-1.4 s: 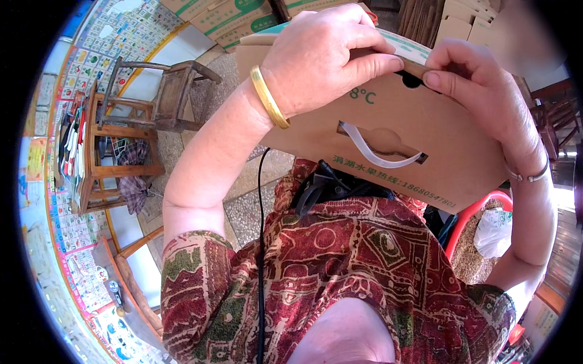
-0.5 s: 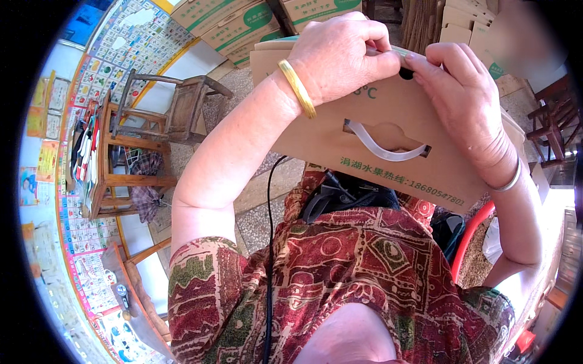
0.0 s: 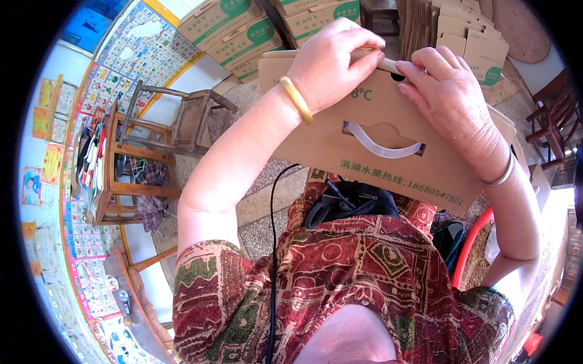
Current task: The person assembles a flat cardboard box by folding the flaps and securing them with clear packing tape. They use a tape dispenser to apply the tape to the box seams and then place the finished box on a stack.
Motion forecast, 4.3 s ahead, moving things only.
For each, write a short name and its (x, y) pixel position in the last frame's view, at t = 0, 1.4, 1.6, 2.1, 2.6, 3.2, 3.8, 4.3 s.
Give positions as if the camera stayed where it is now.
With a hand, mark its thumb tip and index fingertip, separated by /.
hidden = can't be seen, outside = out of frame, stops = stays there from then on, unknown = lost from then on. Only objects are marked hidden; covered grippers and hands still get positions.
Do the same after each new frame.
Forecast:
assembled cardboard box with white handle: (383, 129) (385, 126) (387, 122) (389, 120) (387, 117) (389, 120) (392, 109) (382, 112)
left hand: (376, 56)/(375, 51) (382, 63)/(381, 60) (384, 62)/(385, 58) (396, 57)/(387, 53) (389, 54)/(381, 45) (394, 81)/(401, 54) (406, 76)/(398, 44) (390, 78)/(388, 22)
right hand: (408, 87)/(406, 70) (414, 67)/(417, 62) (412, 63)/(417, 61) (420, 69)/(421, 56) (417, 68)/(421, 57) (420, 67)/(423, 60) (442, 73)/(446, 58) (474, 92)/(481, 77)

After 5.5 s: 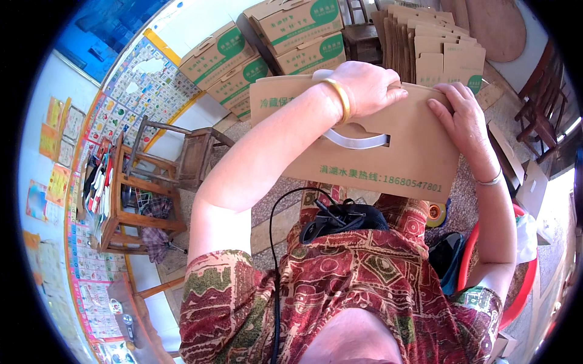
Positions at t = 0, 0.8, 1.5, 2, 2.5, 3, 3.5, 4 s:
assembled cardboard box with white handle: (357, 136) (361, 112) (365, 100) (356, 104) (352, 90) (344, 107) (353, 115) (359, 138)
left hand: (401, 95)/(389, 87) (358, 113)/(360, 94) (362, 91)/(354, 83) (352, 65)/(345, 61) (343, 49)/(341, 45) (331, 73)/(337, 71) (338, 96)/(344, 95) (351, 133)/(356, 134)
right hand: (433, 102)/(441, 88) (431, 74)/(436, 68) (451, 63)/(448, 56) (463, 90)/(458, 85) (451, 104)/(440, 106) (434, 140)/(431, 141) (430, 152)/(427, 152) (401, 135)/(402, 127)

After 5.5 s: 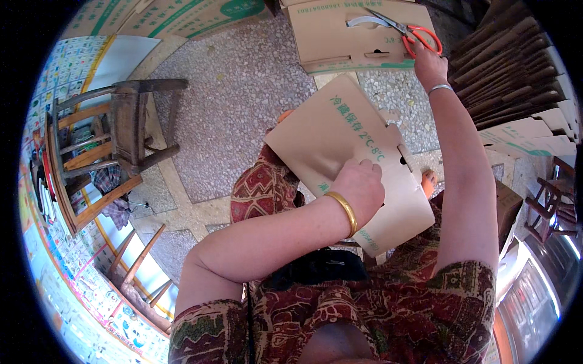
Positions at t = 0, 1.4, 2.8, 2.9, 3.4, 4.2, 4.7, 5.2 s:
assembled cardboard box with white handle: (348, 159) (370, 14) (384, 16) stops
orange-handled scissors: (405, 32) (440, 63) (424, 242) (423, 250) (388, 287) (329, 363) outside outside
left hand: (368, 194)/(366, 192) outside (375, 63)/(370, 38) (362, 135)/(364, 113) (368, 217)/(365, 194) (329, 333)/(336, 318) (315, 363)/(316, 354) (319, 360)/(323, 350)
right hand: (421, 55)/(416, 45) (415, 72)/(418, 56) (405, 223)/(405, 211) (407, 223)/(407, 212) (400, 246)/(395, 227) (357, 320)/(359, 307) (341, 334)/(341, 327) (343, 332)/(343, 325)

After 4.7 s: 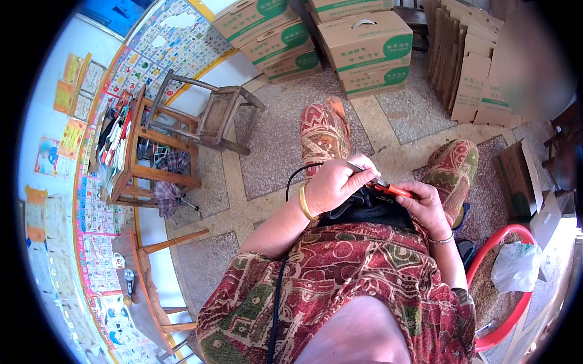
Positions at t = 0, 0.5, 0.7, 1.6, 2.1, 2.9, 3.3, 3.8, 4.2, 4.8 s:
orange-handled scissors: (380, 186) (383, 185) (387, 186) (436, 170) (481, 214) (414, 264) hidden hidden hidden hidden
left hand: (374, 175)/(374, 176) (377, 173)/(379, 175) (376, 171)/(380, 173) (428, 123)/(432, 125) (378, 121)/(374, 118) (367, 116)/(359, 115) (374, 118)/(366, 119) (397, 131)/(389, 133) (386, 127)/(380, 130) (388, 127)/(381, 128)
right hand: (398, 200)/(395, 187) (399, 199)/(396, 188) (400, 199)/(397, 187) (448, 190)/(440, 170) (477, 222)/(479, 215) (410, 261)/(418, 262) (413, 253)/(410, 253) (446, 233)/(441, 232) (474, 204)/(471, 198) (473, 199)/(472, 194)

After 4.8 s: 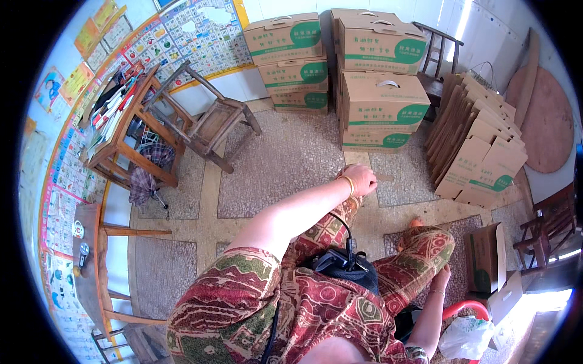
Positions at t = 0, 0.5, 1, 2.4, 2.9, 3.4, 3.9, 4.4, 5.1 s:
flat unassembled cardboard box: (483, 171) (483, 171) (483, 171) (488, 184) (490, 186) (461, 199) (430, 199) (413, 205) (403, 199)
left hand: (376, 186)/(369, 186) (387, 187)/(383, 186) (418, 185)/(418, 191) (432, 189)/(432, 195) (431, 187)/(431, 192) (415, 178)/(416, 179) (403, 206)/(400, 200) (384, 191)/(384, 188) (375, 182)/(376, 179)
right hand: (438, 263)/(438, 258) (442, 289)/(438, 286) (455, 270)/(457, 267) (489, 164)/(487, 154) (493, 181)/(492, 181) (433, 222)/(432, 221) (379, 232)/(379, 234) (378, 250)/(377, 246) (385, 263)/(386, 253)

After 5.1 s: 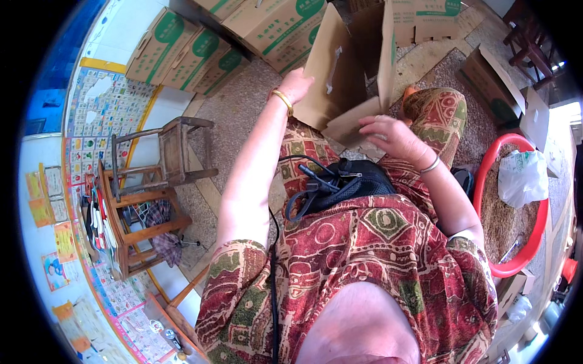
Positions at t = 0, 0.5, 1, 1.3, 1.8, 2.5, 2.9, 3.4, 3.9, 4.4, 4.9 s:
flat unassembled cardboard box: (351, 73) (328, 76) (336, 63) (344, 60) (353, 65) (352, 66) (345, 74) (330, 74) (324, 77) (348, 74) (312, 47)
left hand: (312, 78)/(314, 74) (293, 86)/(295, 83) (280, 93)/(284, 88) (289, 97)/(293, 89) (294, 98)/(299, 89) (295, 97)/(300, 87) (301, 94)/(306, 88) (298, 92)/(300, 88) (299, 93)/(300, 91) (312, 100)/(315, 94) (235, 90)/(240, 75)
right hand: (372, 139)/(366, 129) (391, 123)/(389, 116) (383, 118)/(386, 97) (346, 95)/(358, 63) (326, 78)/(340, 46) (338, 74)/(344, 43) (381, 100)/(390, 68) (392, 107)/(404, 83) (372, 113)/(384, 91) (342, 85)/(360, 62) (422, 86)/(417, 91)

